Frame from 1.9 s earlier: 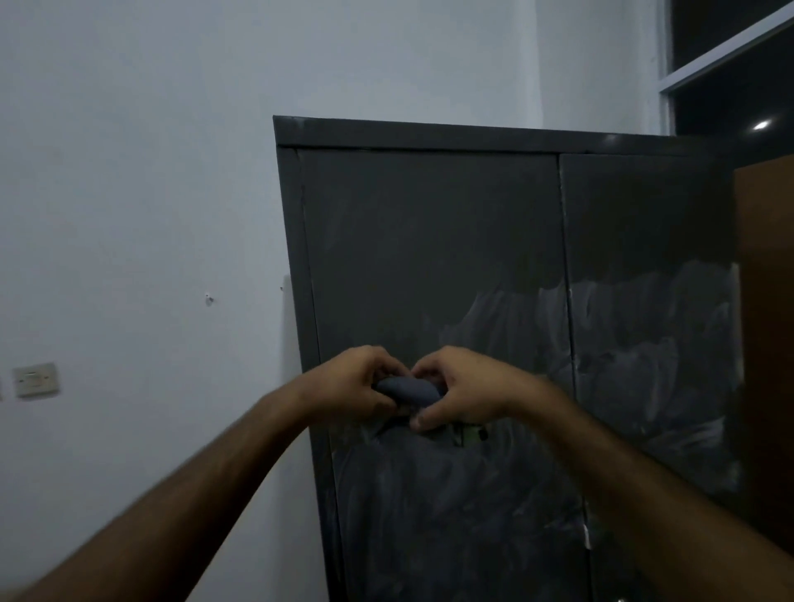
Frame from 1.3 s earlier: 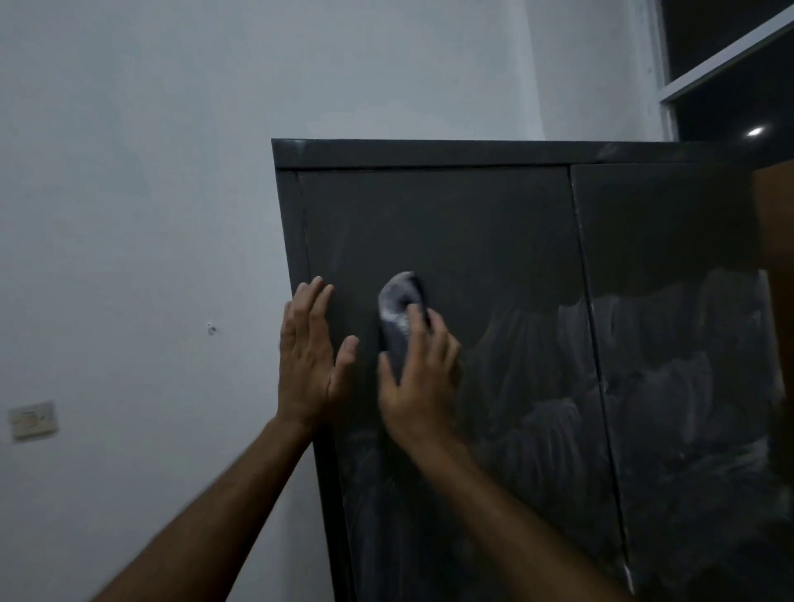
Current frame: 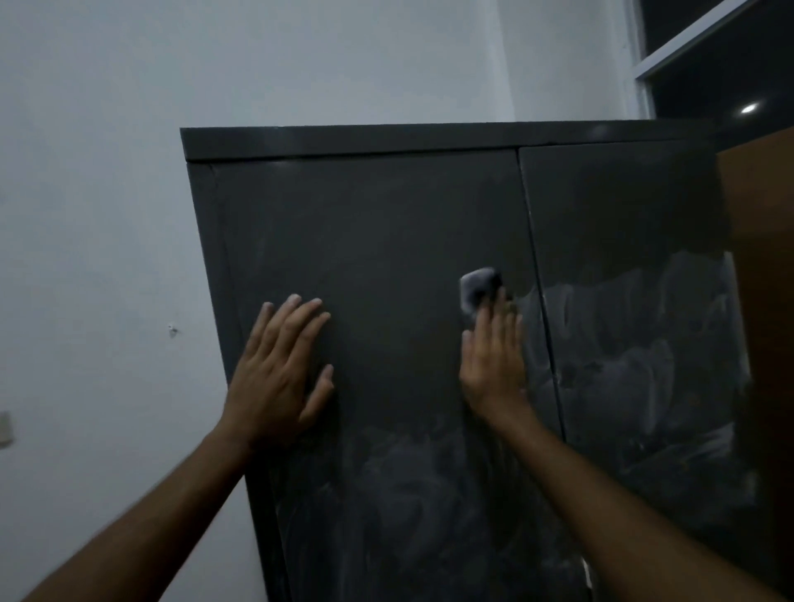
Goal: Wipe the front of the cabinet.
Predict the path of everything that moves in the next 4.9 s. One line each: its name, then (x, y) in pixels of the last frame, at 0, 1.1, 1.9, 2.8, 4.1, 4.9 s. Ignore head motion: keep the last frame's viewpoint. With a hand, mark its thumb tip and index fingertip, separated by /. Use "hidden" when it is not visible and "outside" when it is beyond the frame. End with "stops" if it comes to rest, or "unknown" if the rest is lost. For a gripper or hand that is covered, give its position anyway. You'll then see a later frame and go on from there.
grey and green cleaning cloth: (484, 298) (550, 311) (602, 305) (682, 247) (717, 245) (707, 239)
left hand: (330, 360)/(319, 307) (424, 344)/(406, 290) (536, 343)/(523, 302) (570, 325)/(551, 280) stops
right hand: (467, 331)/(488, 299) (549, 341)/(556, 309) (601, 334)/(608, 304) (670, 274)/(680, 248) (705, 274)/(711, 249) (697, 269)/(704, 241)

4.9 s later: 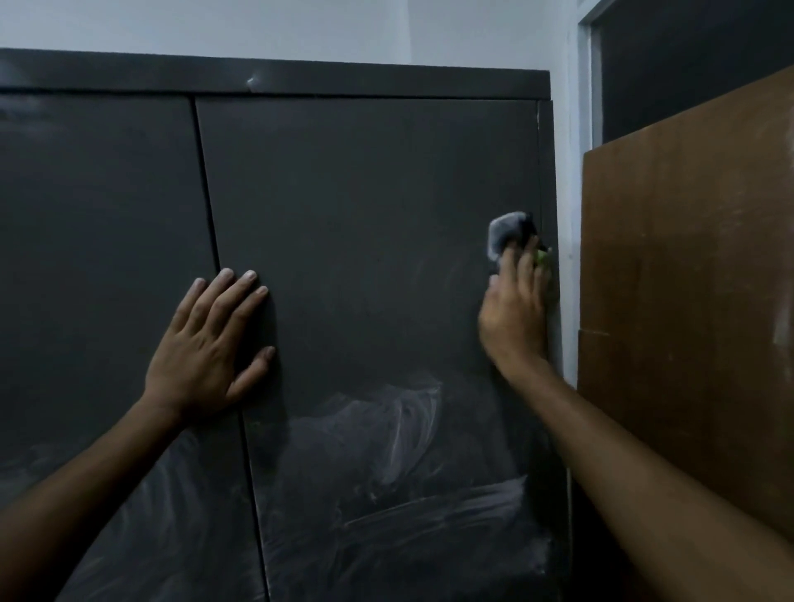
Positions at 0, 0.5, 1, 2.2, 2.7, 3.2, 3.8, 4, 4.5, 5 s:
grey and green cleaning cloth: (512, 242) (472, 281) (531, 310) (550, 263) (555, 332) (525, 322) (498, 313) (519, 374) (533, 423) (528, 456)
left hand: (271, 345)/(256, 281) (269, 345)/(254, 282) (271, 346)/(255, 281) (413, 348)/(397, 293) (412, 348)/(396, 292) (412, 347)/(396, 293) (411, 350)/(396, 295) (414, 353)/(398, 298) (520, 391)/(519, 402) (484, 412)/(472, 396)
right hand: (494, 281)/(510, 244) (468, 322)/(473, 284) (543, 345)/(532, 299) (552, 279)/(549, 242) (555, 350)/(546, 310) (527, 340)/(514, 317) (503, 337)/(488, 307) (531, 386)/(502, 359) (523, 412)/(520, 387) (557, 430)/(524, 430)

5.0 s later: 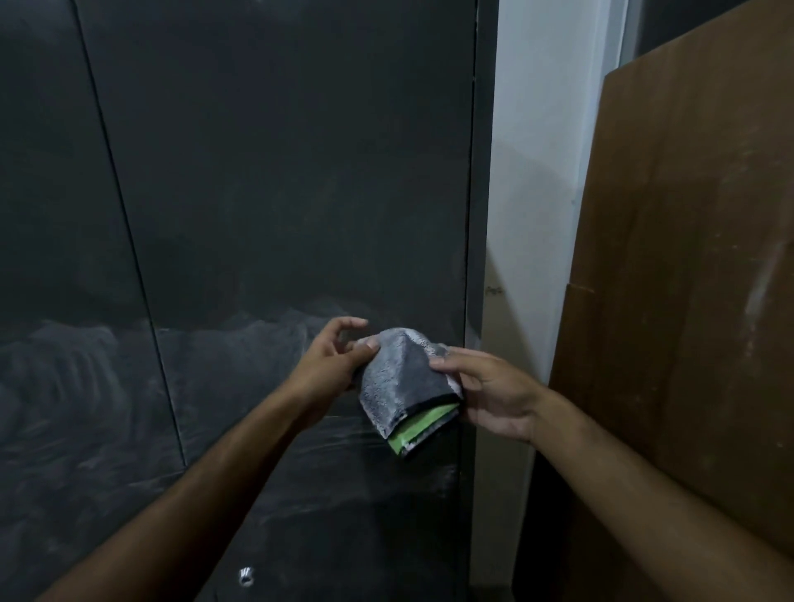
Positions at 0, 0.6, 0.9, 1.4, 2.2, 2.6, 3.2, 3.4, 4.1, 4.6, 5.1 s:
grey and green cleaning cloth: (407, 387) (424, 379) (427, 390) (436, 382) (419, 295) (385, 297) (366, 320) (326, 300) (289, 277) (186, 361) (139, 362)
left hand: (377, 342)/(371, 327) (407, 409)/(412, 386) (407, 412)/(405, 388) (409, 370)/(430, 354) (305, 277)/(290, 228) (303, 281)/(290, 228) (299, 273)/(292, 226) (294, 270)/(292, 228) (147, 307)/(139, 257) (139, 304)/(137, 259) (50, 296)/(41, 249)
right hand: (427, 364)/(411, 363) (445, 381)/(444, 365) (424, 420)/(419, 370) (437, 351)/(400, 379) (414, 321)/(418, 302) (383, 314)/(392, 299) (377, 332)/(367, 321) (334, 316)/(325, 304) (294, 296)/(290, 284) (207, 375)/(196, 364) (163, 375)/(146, 366)

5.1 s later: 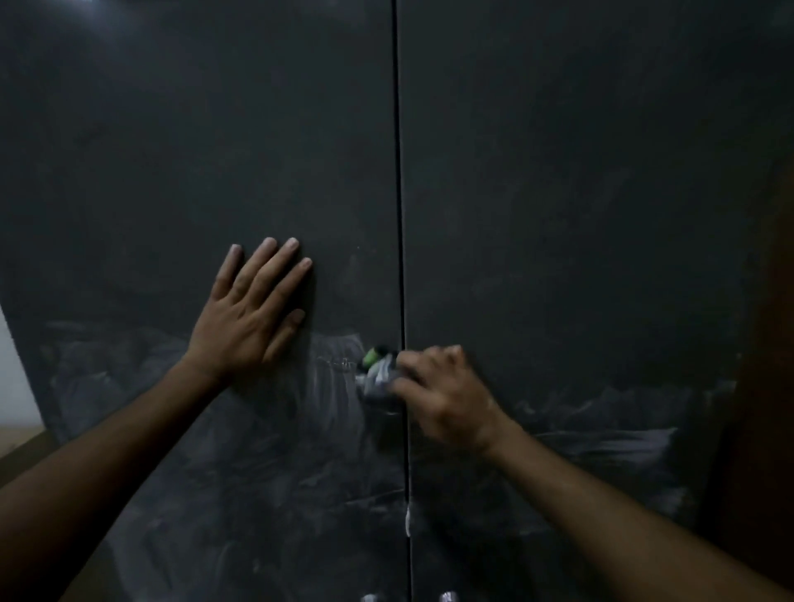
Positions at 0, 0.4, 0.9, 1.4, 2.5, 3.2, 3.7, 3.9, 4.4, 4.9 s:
grey and green cleaning cloth: (381, 375) (343, 345) (342, 289) (250, 398) (103, 385) (46, 352) (18, 387) (27, 388) (67, 449) (117, 434)
left hand: (296, 303)/(295, 253) (293, 302)/(297, 254) (277, 298)/(283, 251) (180, 313)/(176, 265) (59, 312)/(69, 260) (26, 311)/(26, 259) outside/(20, 263) outside/(23, 266) (2, 372)/(12, 359) (104, 426)/(132, 406)
right hand: (405, 389)/(391, 379) (361, 361)/(348, 355) (351, 318)/(346, 301) (278, 408)/(261, 399) (121, 399)/(116, 387) (68, 367)/(57, 355) (64, 398)/(40, 384) (63, 401)/(32, 385) (110, 469)/(79, 453) (132, 412)/(150, 384)

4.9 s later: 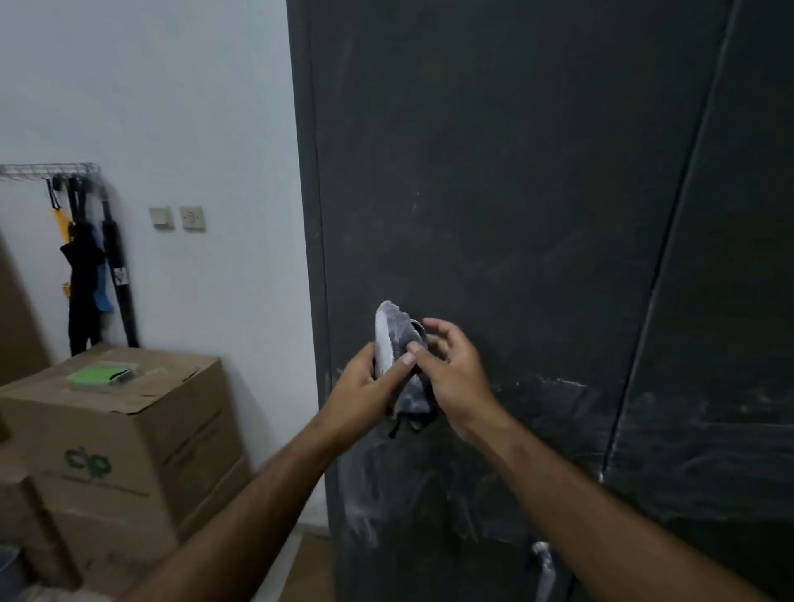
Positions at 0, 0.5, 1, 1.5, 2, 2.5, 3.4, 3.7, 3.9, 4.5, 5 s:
grey and green cleaning cloth: (403, 362) (321, 335) (354, 369) (422, 359) (500, 394) (534, 420) (599, 434) (634, 438) (613, 399) (699, 422) (709, 433)
left hand: (411, 354)/(411, 341) (328, 359)/(311, 331) (353, 390)/(346, 357) (419, 374)/(422, 342) (495, 403)/(507, 375) (519, 432)/(534, 402) (587, 447)/(606, 416) (617, 454)/(635, 423) (602, 411)/(616, 382) (684, 431)/(708, 406) (692, 439)/(723, 419)
right hand: (410, 347)/(418, 326) (451, 327)/(449, 310) (480, 360)/(481, 328) (532, 385)/(538, 349) (574, 426)/(571, 393) (607, 389)/(603, 361) (703, 413)/(696, 384) (746, 426)/(754, 396) (732, 419)/(737, 392) (758, 430)/(756, 403) (762, 442)/(752, 408)

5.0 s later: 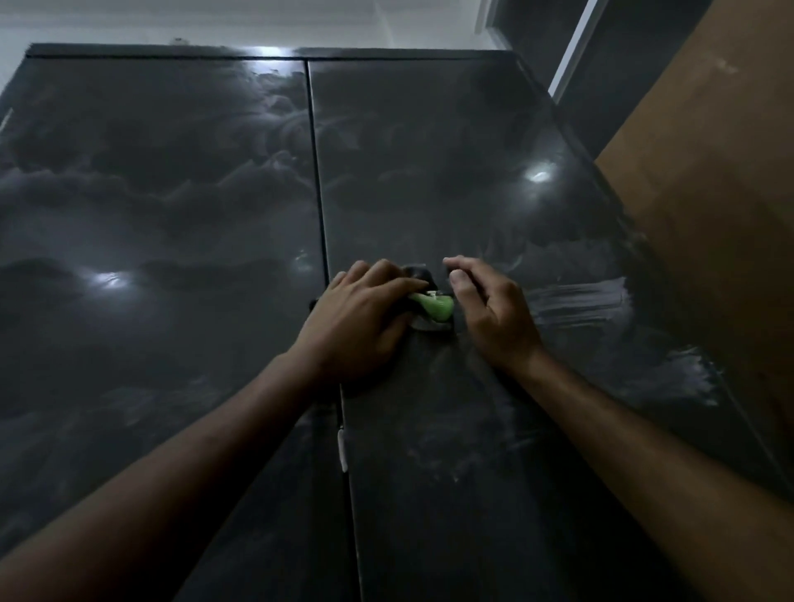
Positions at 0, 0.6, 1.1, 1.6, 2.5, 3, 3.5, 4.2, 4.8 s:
grey and green cleaning cloth: (426, 300) (395, 290) (491, 278) (526, 242) (589, 225) (559, 277) (629, 337) (644, 425) (675, 364)
left hand: (414, 313)/(425, 277) (380, 330)/(339, 266) (357, 324)/(343, 275) stops
right hand: (457, 271)/(445, 262) (416, 300)/(417, 277) (492, 300)/(489, 281) (519, 251)/(523, 239) (586, 240)/(583, 223) (567, 297)/(556, 278) (638, 364)/(625, 338) (660, 463)/(640, 423) (674, 385)/(669, 359)

